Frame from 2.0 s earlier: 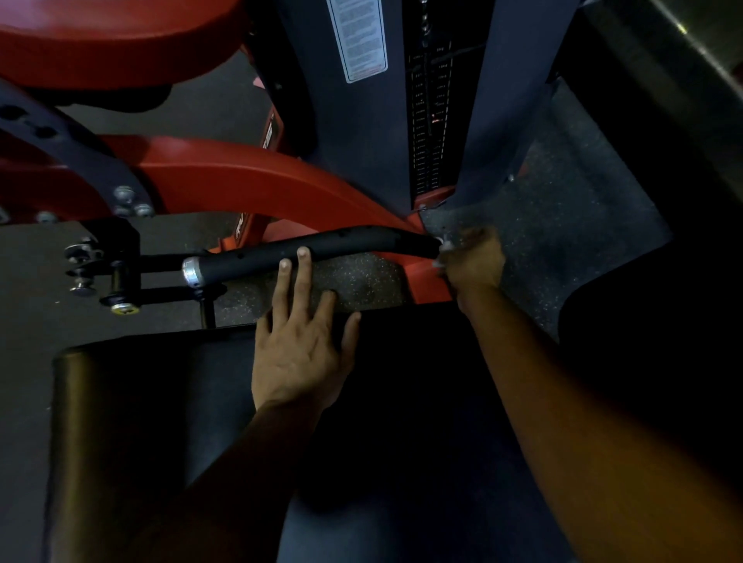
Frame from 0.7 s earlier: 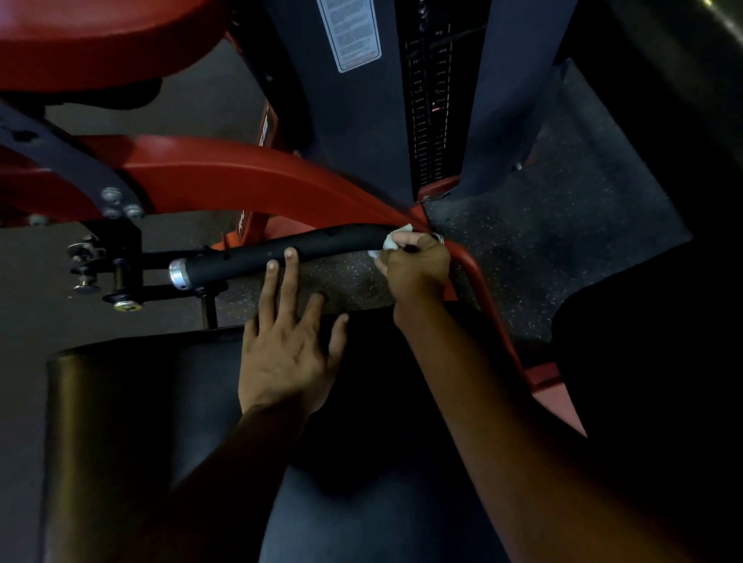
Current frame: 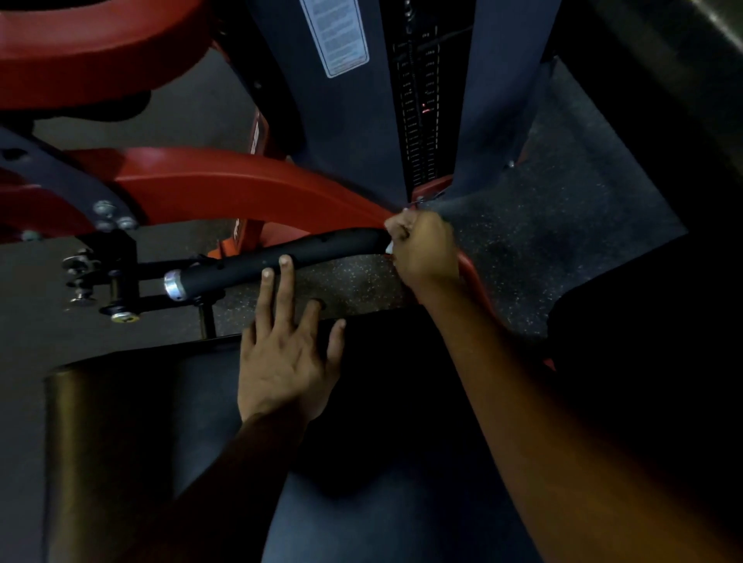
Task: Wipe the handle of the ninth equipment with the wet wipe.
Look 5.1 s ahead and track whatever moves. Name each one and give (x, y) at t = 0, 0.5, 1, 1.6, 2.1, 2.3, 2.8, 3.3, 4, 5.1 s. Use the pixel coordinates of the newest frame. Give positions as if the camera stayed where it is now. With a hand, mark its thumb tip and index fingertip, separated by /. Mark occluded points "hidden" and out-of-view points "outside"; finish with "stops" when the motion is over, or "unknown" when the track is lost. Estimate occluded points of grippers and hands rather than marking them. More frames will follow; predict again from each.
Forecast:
white wet wipe: (394, 241) (380, 236) (398, 232) (386, 224) (413, 236) (420, 231) (411, 228) (403, 248) (385, 241) (356, 238)
right hand: (405, 237)/(392, 240) (373, 219)/(370, 228) (394, 223)/(386, 230) (388, 217)/(376, 221) (415, 230)/(406, 240) (419, 236)/(416, 250) (421, 226)/(409, 234) (408, 240)/(394, 238) (386, 244)/(380, 236) (363, 238)/(363, 239)

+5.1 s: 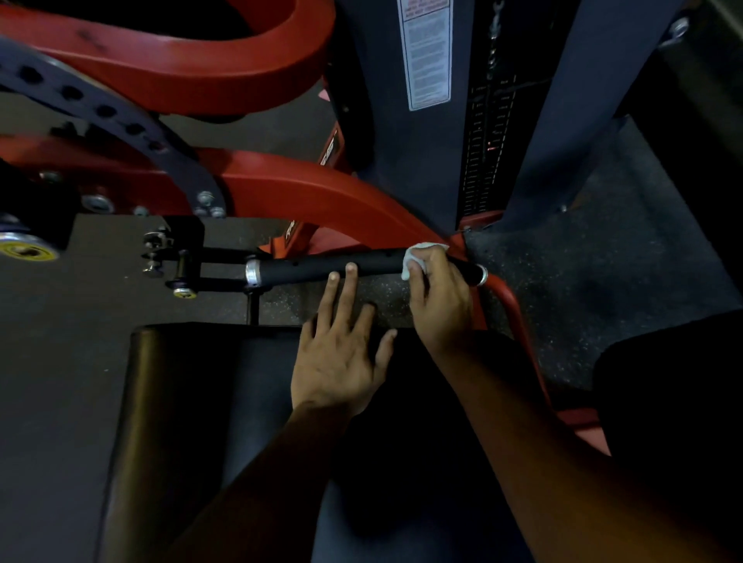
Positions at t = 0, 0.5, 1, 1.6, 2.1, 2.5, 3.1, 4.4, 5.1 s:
white wet wipe: (418, 258) (427, 260) (430, 257) (418, 255) (409, 257) (404, 264) (406, 251) (422, 262) (387, 282)
left hand: (390, 329)/(368, 315) (389, 329)/(366, 313) (334, 319)/(308, 278) (334, 319)/(309, 280) (332, 317)/(312, 278) (325, 323)/(311, 280) (325, 322)/(312, 274) (326, 321)/(313, 271) (322, 327)/(312, 275)
right hand: (425, 259)/(424, 260) (434, 255)/(434, 253) (432, 253)/(434, 243) (423, 253)/(415, 241) (413, 265)/(408, 254) (411, 270)/(407, 268) (406, 243)/(403, 245) (424, 255)/(425, 251) (396, 286)/(402, 277)

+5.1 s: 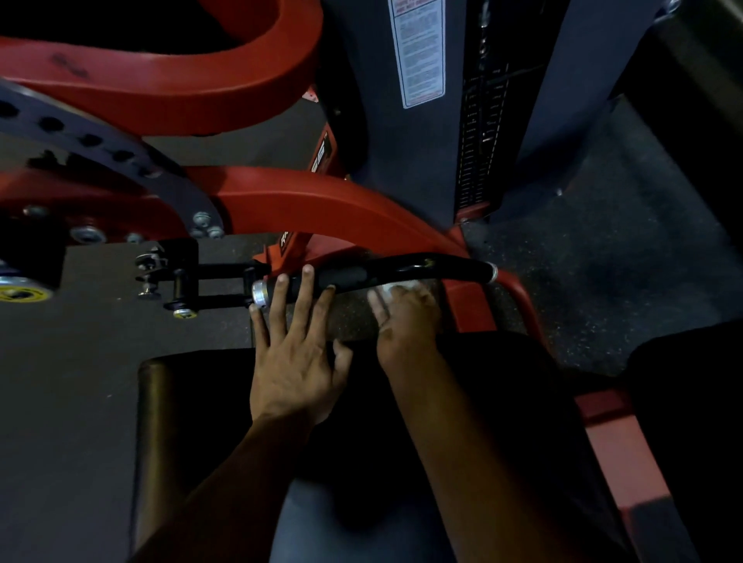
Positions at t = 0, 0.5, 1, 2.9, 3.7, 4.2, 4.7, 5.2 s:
white wet wipe: (397, 289) (414, 245) (373, 255) (361, 265) (375, 266) (341, 265) (297, 278) (267, 280)
left hand: (337, 343)/(321, 290) (336, 346)/(322, 291) (334, 346)/(321, 292) (307, 339)/(250, 297) (278, 348)/(247, 320) (283, 359)/(260, 354) (277, 355)/(259, 352) (277, 356)/(261, 353)
right hand: (407, 292)/(413, 282) (415, 246)/(404, 250) (378, 249)/(368, 270) (366, 253)/(343, 258) (378, 262)/(374, 271) (358, 270)/(345, 248) (320, 285)/(310, 287) (267, 268)/(252, 279)

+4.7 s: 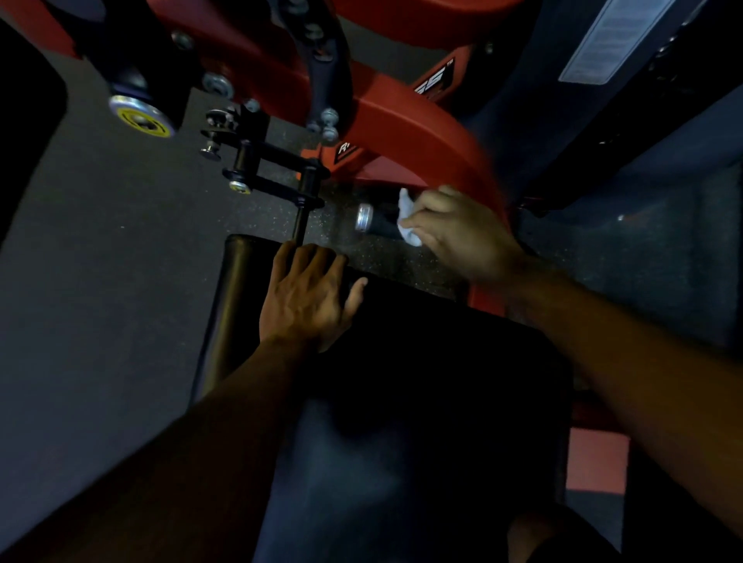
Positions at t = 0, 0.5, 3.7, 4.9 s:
white wet wipe: (407, 219) (375, 207) (431, 255) (459, 248)
right hand: (428, 236)/(415, 232) (379, 196)/(362, 200) (442, 247)/(441, 250) (450, 259)/(451, 246)

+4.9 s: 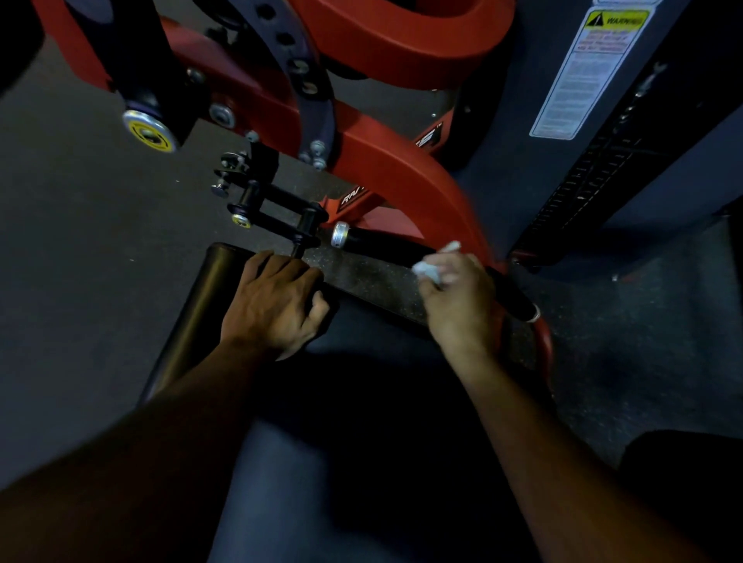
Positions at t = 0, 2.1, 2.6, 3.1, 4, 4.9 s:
white wet wipe: (431, 268) hidden (445, 281) (447, 272) (450, 255) (521, 293)

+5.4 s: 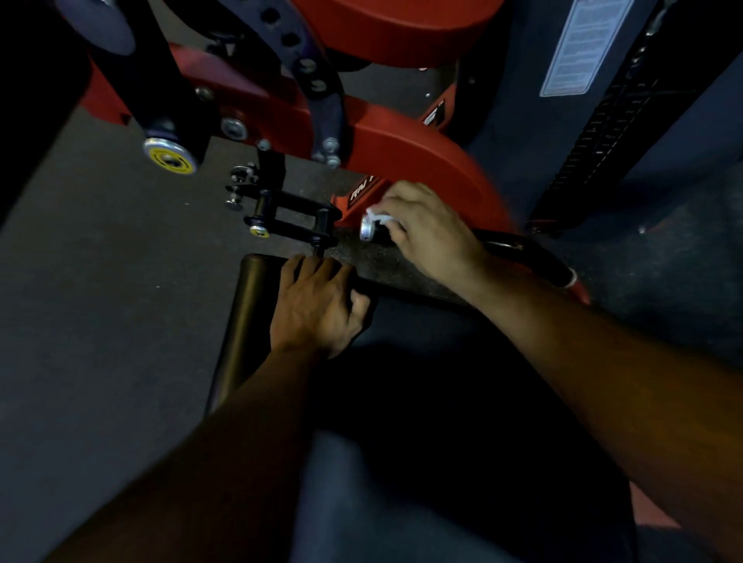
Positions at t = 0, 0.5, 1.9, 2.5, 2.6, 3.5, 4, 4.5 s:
white wet wipe: (378, 218) (365, 246) hidden outside outside outside outside outside
left hand: (355, 294)/(343, 291) (354, 294)/(344, 291) outside outside outside outside outside outside
right hand: (395, 224)/(379, 213) (366, 218)/(346, 229) unknown

